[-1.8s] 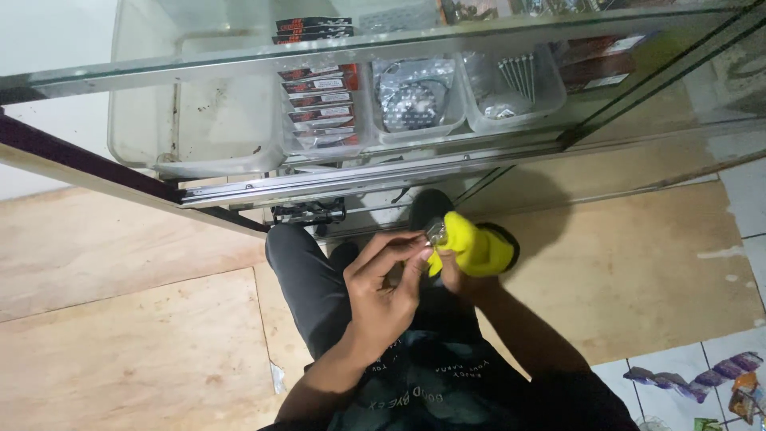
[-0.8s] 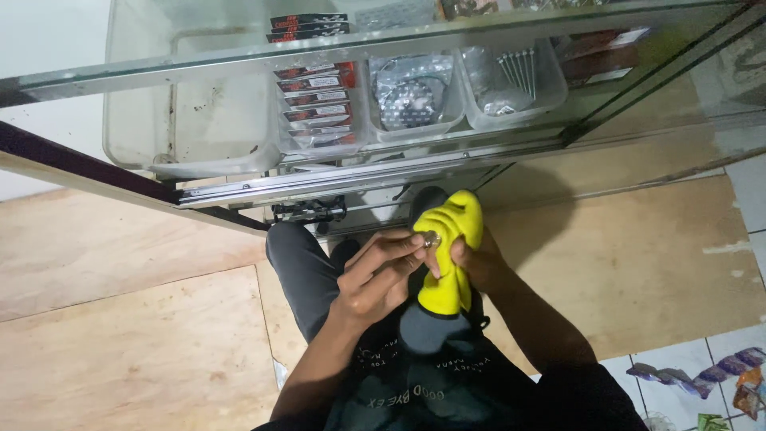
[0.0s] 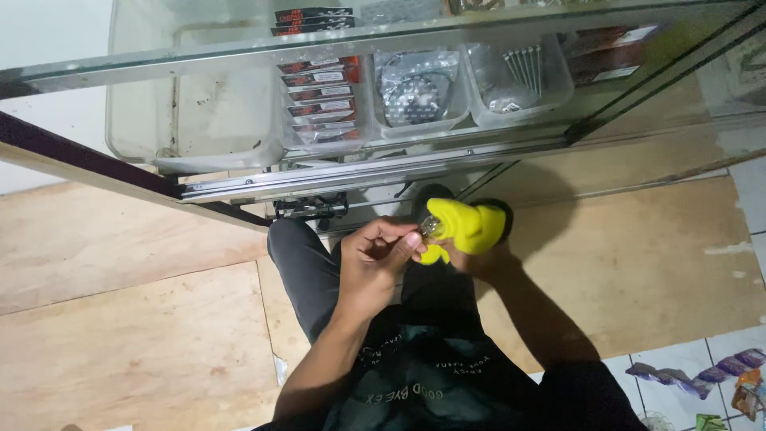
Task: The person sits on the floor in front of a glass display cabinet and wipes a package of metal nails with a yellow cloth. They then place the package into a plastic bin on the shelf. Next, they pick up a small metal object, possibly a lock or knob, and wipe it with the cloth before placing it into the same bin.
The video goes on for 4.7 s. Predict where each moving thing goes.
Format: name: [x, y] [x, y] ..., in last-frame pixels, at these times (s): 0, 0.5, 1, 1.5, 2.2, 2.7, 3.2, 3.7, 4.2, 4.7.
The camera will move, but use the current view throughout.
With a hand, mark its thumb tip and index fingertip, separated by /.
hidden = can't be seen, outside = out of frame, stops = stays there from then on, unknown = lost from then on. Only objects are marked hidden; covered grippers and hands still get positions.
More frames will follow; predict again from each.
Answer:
yellow and grey cloth: [464, 227] [447, 219] [448, 243] [446, 231] [443, 228] [451, 235] [444, 247] [462, 252] [447, 248] [445, 230]
small light bulb with metal base: [429, 227] [413, 223] [427, 223] [411, 222] [414, 226] [418, 232] [432, 222] stops
left hand: [419, 236]/[417, 228] [410, 218]/[418, 221] [416, 236]/[425, 233] [417, 224]/[419, 215] [402, 223]/[415, 245] [424, 240]/[423, 226] [420, 233]/[427, 234] [411, 222]/[426, 258] [407, 214]/[427, 244] [417, 222]/[419, 239]
right hand: [443, 244]/[449, 207] [421, 239]/[435, 223] [442, 231]/[442, 211] [427, 236]/[434, 214] [422, 235]/[426, 217] [432, 232]/[435, 239] [423, 253]/[429, 243] [453, 227]/[447, 227] [436, 220]/[438, 212] [431, 239]/[446, 235]

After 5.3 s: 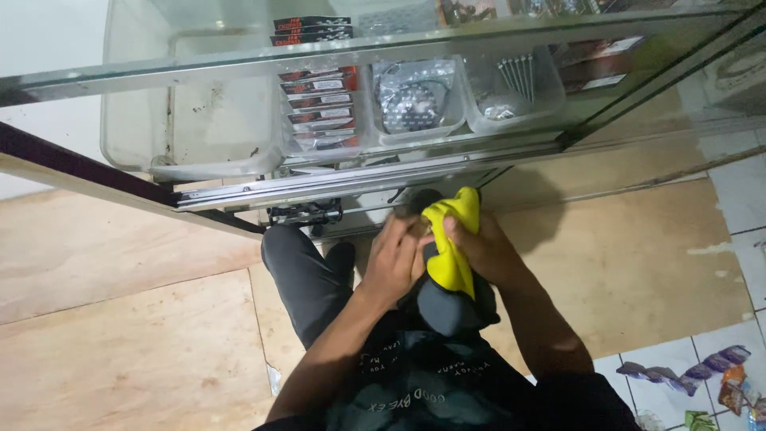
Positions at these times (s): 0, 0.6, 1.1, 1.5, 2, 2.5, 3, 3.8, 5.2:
yellow and grey cloth: [452, 254] [494, 258] [524, 265] [520, 264] [527, 267] [512, 272] [505, 273] [503, 279] [465, 277]
small light bulb with metal base: [426, 227] [460, 229] [506, 103] hidden hidden hidden hidden hidden hidden
left hand: [432, 231]/[428, 233] [459, 230]/[448, 239] [494, 123]/[488, 87] [537, 59]/[529, 68] [529, 75]/[551, 59] [421, 99]/[449, 70] [530, 77]/[530, 55] [552, 92]/[543, 73] [235, 152]/[238, 141]
right hand: [446, 216]/[441, 226] [481, 214]/[479, 238] [523, 223]/[514, 237] [521, 233]/[506, 237] [528, 238]/[515, 246] [508, 243]/[498, 250] [496, 237]/[497, 249] [497, 240]/[498, 253] [448, 245]/[456, 256]

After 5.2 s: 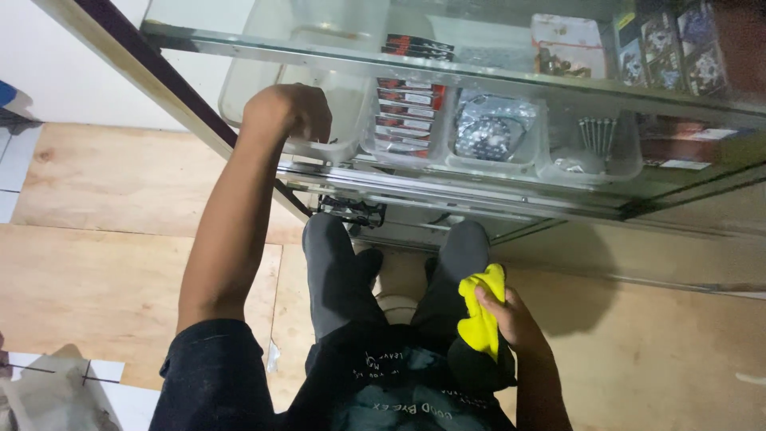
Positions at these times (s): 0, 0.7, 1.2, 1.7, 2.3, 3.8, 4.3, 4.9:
yellow and grey cloth: [481, 321] [482, 316] [481, 266] [476, 283] [485, 260] [483, 291] [488, 291] [503, 295]
small light bulb with metal base: hidden [339, 117] hidden hidden [455, 242] [439, 258] [443, 259] [448, 268]
left hand: [308, 142]/[312, 133] [333, 136]/[333, 120] [439, 275]/[446, 272] [445, 252]/[444, 251] [445, 245]/[465, 250] [421, 250]/[464, 254] [427, 262]/[464, 259] [450, 287]/[465, 254]
right hand: [473, 284]/[478, 298] [482, 293]/[472, 295] [463, 280]/[473, 266] [481, 242]/[476, 264] [479, 247]/[491, 232] [470, 291]/[473, 282] [475, 303]/[494, 269] [481, 298]/[489, 285]

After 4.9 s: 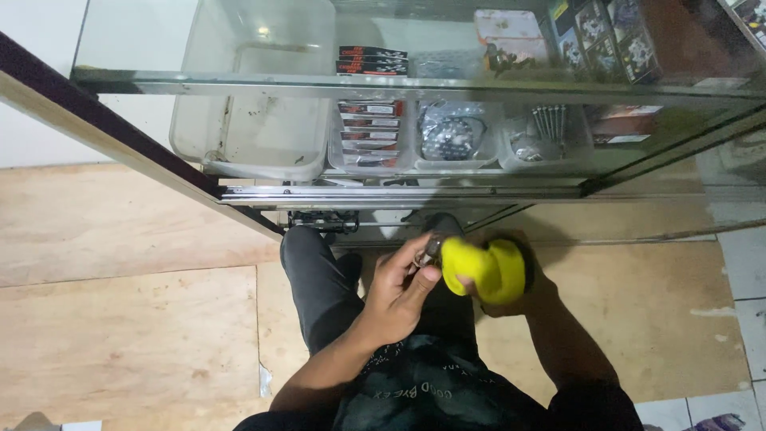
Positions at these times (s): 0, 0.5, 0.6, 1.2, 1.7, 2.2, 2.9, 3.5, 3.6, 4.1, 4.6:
yellow and grey cloth: [485, 268] [487, 267] [485, 266] [475, 267] [467, 271] [479, 258] [467, 251] [468, 240] [462, 254] [468, 244] [465, 250]
small light bulb with metal base: [430, 250] [433, 250] [433, 250] [430, 250] [432, 242] [433, 242] [427, 236] stops
left hand: [435, 268]/[444, 234] [436, 268]/[445, 234] [439, 270]/[445, 235] [427, 262]/[445, 227] [425, 260]/[436, 221] [434, 263]/[435, 217] [440, 258]/[423, 211] stops
right hand: [464, 275]/[469, 261] [467, 269]/[477, 251] [467, 270]/[479, 246] [463, 273]/[482, 237] [468, 293]/[488, 239] [468, 273]/[482, 241] [467, 280]/[480, 238] [461, 259]/[474, 250] [468, 277]/[474, 255] [459, 255]/[473, 244] [459, 261]/[476, 246]

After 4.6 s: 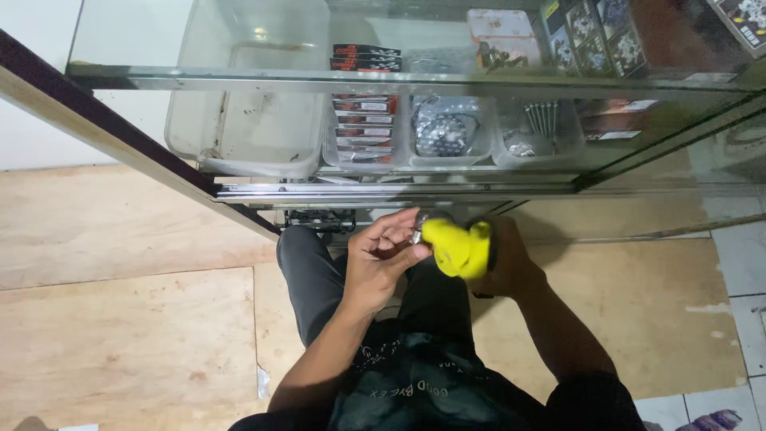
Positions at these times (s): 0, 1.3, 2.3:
right hand: [453, 259]/[469, 244] [444, 262]/[465, 260] [455, 266]/[447, 250]

